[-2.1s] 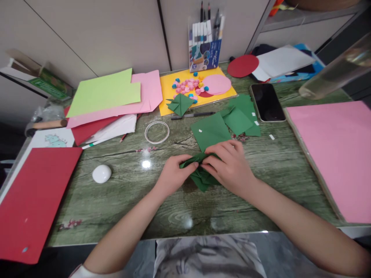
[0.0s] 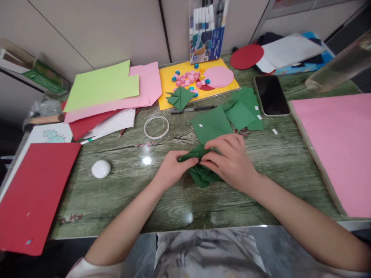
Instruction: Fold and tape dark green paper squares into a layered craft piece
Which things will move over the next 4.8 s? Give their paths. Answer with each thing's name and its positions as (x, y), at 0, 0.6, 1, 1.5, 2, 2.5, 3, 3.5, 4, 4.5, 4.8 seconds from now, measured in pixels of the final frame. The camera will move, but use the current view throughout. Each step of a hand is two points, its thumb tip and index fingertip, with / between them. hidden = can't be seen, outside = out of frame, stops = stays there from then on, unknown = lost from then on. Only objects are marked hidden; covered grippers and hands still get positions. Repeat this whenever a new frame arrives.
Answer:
layered dark green folded paper piece: (200, 164) (200, 167) (202, 168) (202, 169) (202, 157) (204, 157) (196, 158) (198, 160) (197, 157) (199, 156) (203, 155)
left hand: (199, 160)/(198, 164) (200, 161)/(198, 161) (201, 163)/(200, 166) (196, 163)/(198, 160) (200, 158)/(199, 147) (203, 163)/(202, 147) (194, 157)/(197, 152) (193, 161)/(195, 162) (190, 157)/(194, 155) (194, 158)/(196, 151) (197, 163)/(199, 146)
right hand: (203, 160)/(207, 161) (203, 160)/(210, 161) (204, 161)/(203, 146) (204, 159)/(211, 157) (205, 150)/(214, 152) (206, 152)/(209, 153) (209, 155)/(208, 152) (204, 157)/(203, 157) (207, 161)/(203, 163) (202, 154)/(206, 154) (204, 151)/(211, 156)

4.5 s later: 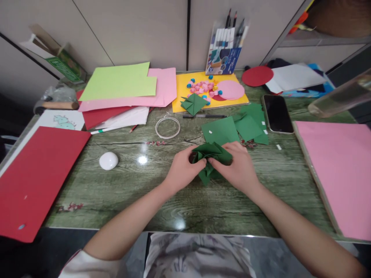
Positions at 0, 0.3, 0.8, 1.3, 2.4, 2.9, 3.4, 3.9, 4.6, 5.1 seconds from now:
layered dark green folded paper piece: (209, 160) (213, 159) (209, 159) (212, 158) (223, 159) (220, 165) (220, 173) (222, 176) (218, 172) (218, 164)
left hand: (205, 161)/(207, 155) (209, 166)/(212, 150) (207, 158)/(209, 153) (207, 160)/(209, 153) (203, 167)/(214, 156) (204, 169)/(218, 161) (209, 175)/(218, 166) (205, 174)/(217, 175) (205, 172)/(217, 166) (204, 166)/(212, 162)
right hand: (211, 158)/(215, 159) (214, 156)/(220, 161) (213, 157)/(221, 157) (218, 154)/(225, 160) (232, 157)/(232, 159) (232, 163)/(224, 157) (230, 168)/(222, 164) (230, 166)/(225, 172) (226, 168)/(220, 166) (227, 161)/(225, 155)

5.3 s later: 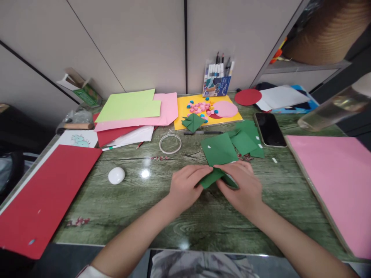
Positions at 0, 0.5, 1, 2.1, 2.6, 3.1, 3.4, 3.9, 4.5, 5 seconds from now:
layered dark green folded paper piece: (215, 178) (210, 179) (208, 182) (208, 182) (210, 186) (210, 181) (208, 184) (206, 186) (203, 174) (205, 179)
left hand: (203, 177)/(213, 172) (201, 176)/(209, 174) (202, 175)/(207, 171) (198, 177)/(206, 173) (200, 180)/(210, 175) (197, 177)/(211, 171) (200, 180)/(210, 175) (205, 183)/(213, 174) (189, 172)/(199, 164) (193, 176)/(204, 170)
right hand: (220, 176)/(215, 169) (213, 177)/(212, 169) (212, 179)/(210, 167) (227, 181)/(215, 173) (226, 184)/(214, 178) (219, 180)/(214, 177) (218, 186)/(214, 187) (218, 189)/(212, 191) (230, 178)/(241, 156) (218, 184)/(211, 174)

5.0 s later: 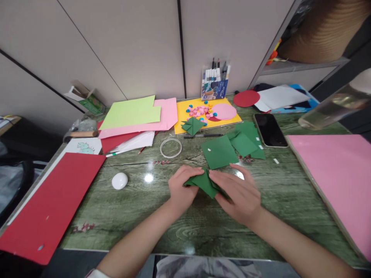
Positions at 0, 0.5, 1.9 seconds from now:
left hand: (194, 179)/(204, 174) (202, 173)/(206, 169) (201, 183)/(203, 180)
right hand: (218, 187)/(210, 178) (213, 174)/(209, 170) (218, 186)/(215, 187)

